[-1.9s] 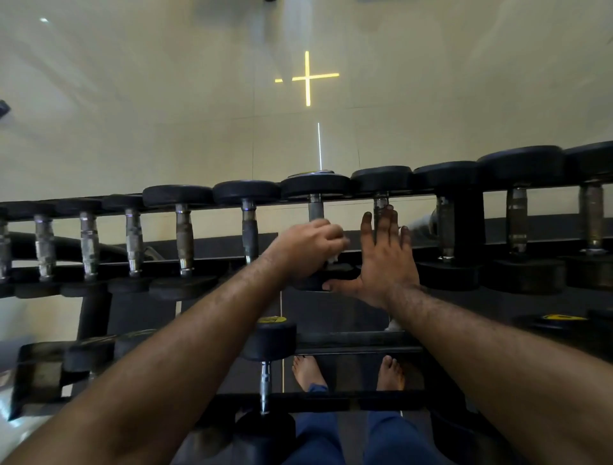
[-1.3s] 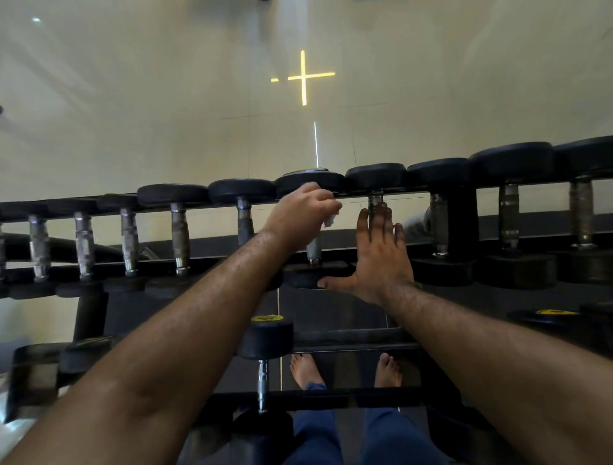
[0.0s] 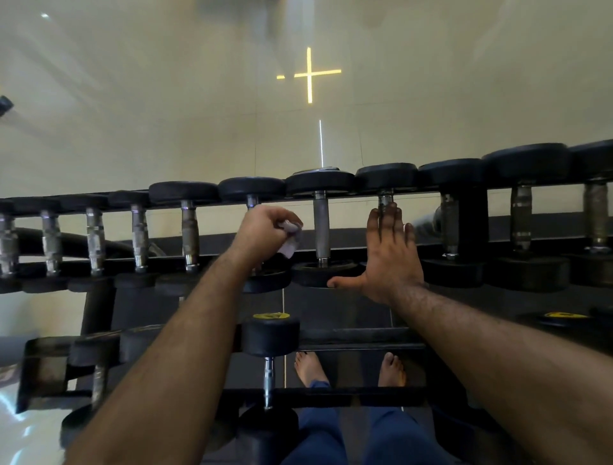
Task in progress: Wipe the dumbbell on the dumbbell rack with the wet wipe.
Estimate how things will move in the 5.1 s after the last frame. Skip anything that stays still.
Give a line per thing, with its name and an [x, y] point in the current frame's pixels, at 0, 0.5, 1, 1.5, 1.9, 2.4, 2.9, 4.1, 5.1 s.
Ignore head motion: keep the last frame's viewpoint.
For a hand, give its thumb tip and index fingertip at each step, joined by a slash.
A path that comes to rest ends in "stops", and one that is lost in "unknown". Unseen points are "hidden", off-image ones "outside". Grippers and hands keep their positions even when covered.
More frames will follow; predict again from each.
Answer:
white wet wipe: [289, 241] [310, 240] [298, 231] [306, 250] [238, 237] [246, 240] [319, 204] [348, 254] [344, 247]
left hand: [287, 230]/[300, 227] [313, 237]/[313, 238] [294, 234]/[299, 235] [297, 250]/[302, 240] [233, 220]/[232, 216] [241, 224]/[240, 222] [310, 206]/[310, 208] [335, 252]/[343, 246] [328, 243]/[341, 236]
right hand: [328, 278]/[378, 209] [328, 278]/[377, 210] [327, 278]/[377, 209] [328, 278]/[372, 211] [296, 282]/[300, 262] [300, 291]/[301, 268] [330, 287]/[381, 209] [330, 285]/[381, 213] [331, 285]/[379, 214]

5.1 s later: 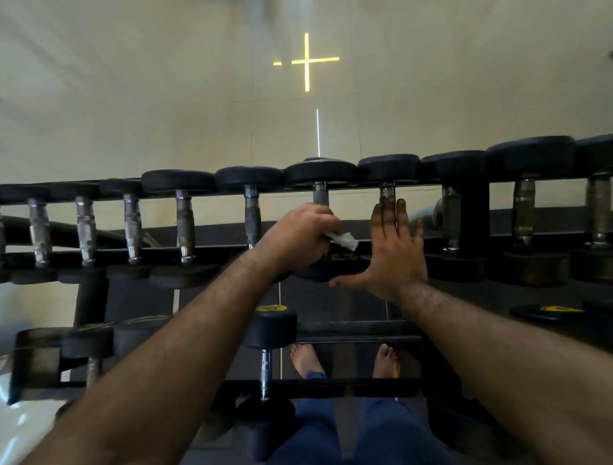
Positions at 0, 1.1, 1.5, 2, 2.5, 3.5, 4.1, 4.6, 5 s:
white wet wipe: [344, 241] [321, 207] [313, 195] [306, 201] [343, 252] [252, 217] [269, 232] [335, 205] [340, 249]
left hand: [328, 236]/[341, 230] [312, 247]/[312, 249] [302, 199]/[304, 207] [286, 207]/[291, 191] [319, 263]/[335, 250] [252, 216]/[251, 197] [266, 218]/[263, 212] [312, 209]/[320, 201] [327, 246]/[338, 236]
right hand: [331, 279]/[380, 207] [330, 279]/[380, 206] [330, 278]/[379, 208] [331, 277]/[376, 208] [329, 276]/[367, 209] [298, 274]/[299, 260] [305, 285]/[299, 255] [349, 247]/[373, 205] [349, 250]/[370, 203]

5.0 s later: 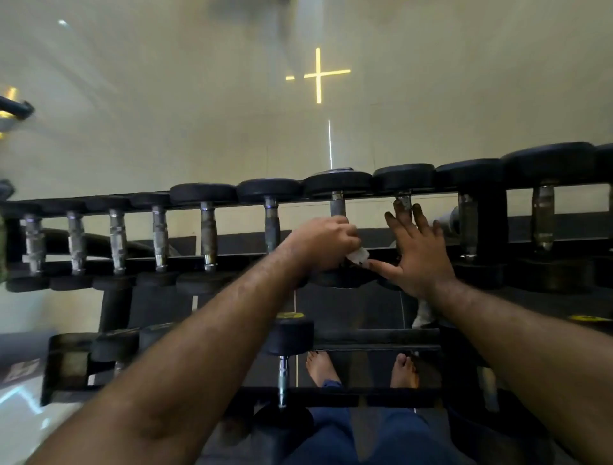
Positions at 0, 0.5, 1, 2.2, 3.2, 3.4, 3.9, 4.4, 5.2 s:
white wet wipe: [358, 256] [352, 248] [343, 220] [345, 262] [327, 238] [297, 228] [269, 218] [307, 212] [365, 240]
left hand: [345, 253]/[356, 244] [337, 248]/[348, 240] [322, 220]/[333, 214] [332, 265]/[338, 261] [315, 244]/[320, 245] [286, 233]/[294, 233] [256, 231]/[268, 225] [299, 214]/[305, 204] [348, 242]/[360, 235]
right hand: [367, 257]/[387, 211] [356, 282]/[393, 207] [355, 282]/[391, 210] [357, 280]/[392, 210] [357, 279]/[388, 215] [334, 305]/[339, 243] [319, 276]/[318, 273] [323, 291]/[326, 263] [354, 283]/[389, 213]

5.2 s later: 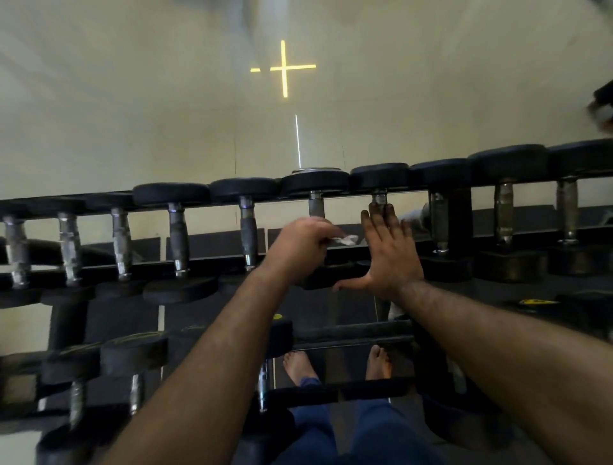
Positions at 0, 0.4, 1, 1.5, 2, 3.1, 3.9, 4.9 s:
white wet wipe: [345, 240] [298, 245] [318, 251] [360, 251] [390, 224] [385, 240] [388, 257] [382, 255]
left hand: [328, 242]/[340, 234] [287, 244]/[289, 250] [303, 253]/[308, 251] [344, 258]/[360, 233] [387, 210]/[388, 211] [377, 242]/[385, 221] [394, 245]/[395, 239] [383, 259]/[386, 242]
right hand: [335, 283]/[366, 212] [333, 284]/[366, 213] [334, 284]/[367, 213] [431, 276]/[446, 218] [415, 243]/[454, 198] [408, 251]/[451, 200] [407, 260]/[449, 202] [413, 259]/[450, 201]

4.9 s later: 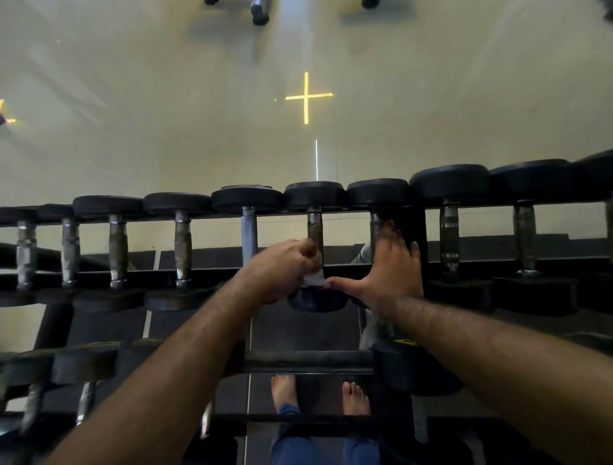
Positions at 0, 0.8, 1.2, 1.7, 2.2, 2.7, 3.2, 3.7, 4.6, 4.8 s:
white wet wipe: [313, 276] [336, 287] [318, 279] [244, 268] [237, 272] [282, 233] [310, 280] [324, 243] [315, 281] [341, 267]
left hand: [311, 280]/[320, 263] [322, 289]/[330, 291] [305, 297]/[306, 284] [242, 274]/[249, 250] [235, 268]/[231, 259] [283, 234]/[284, 220] [309, 281]/[328, 269] [304, 248]/[331, 241] [304, 281]/[323, 275] [334, 266]/[353, 265]
right hand: [325, 280]/[386, 222] [322, 300]/[383, 220] [322, 299]/[384, 219] [281, 315]/[286, 281] [302, 309]/[297, 283] [331, 277]/[371, 221] [326, 293]/[369, 223] [326, 296]/[368, 225] [324, 298]/[368, 226] [323, 301]/[368, 226]

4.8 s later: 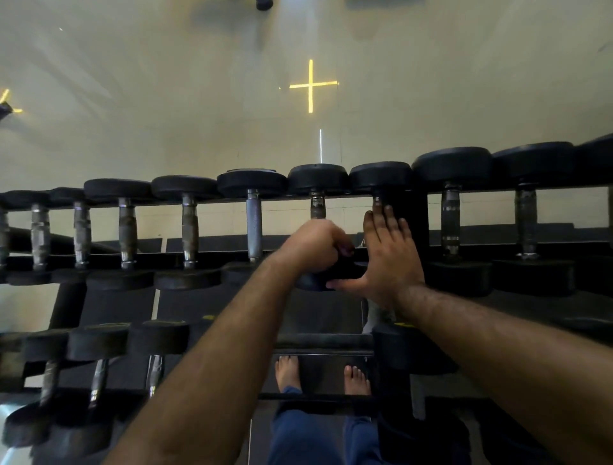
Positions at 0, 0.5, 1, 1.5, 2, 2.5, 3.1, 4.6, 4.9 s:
white wet wipe: [343, 249] [315, 258] [296, 252] [256, 228] [281, 218] [302, 206] hidden [295, 246] [308, 253]
left hand: [336, 247]/[355, 247] [309, 259]/[324, 258] [289, 248]/[302, 240] [246, 236]/[254, 216] [273, 225]/[278, 207] [298, 210]/[302, 198] [296, 205]/[301, 182] [298, 246]/[299, 245] [297, 246]/[313, 244]
right hand: [325, 281]/[370, 210] [327, 280]/[371, 211] [319, 296]/[339, 244] [291, 277]/[295, 266] [309, 296]/[301, 264] [314, 277]/[374, 203] [314, 276]/[372, 204] [316, 282]/[364, 212] [317, 280]/[364, 212]

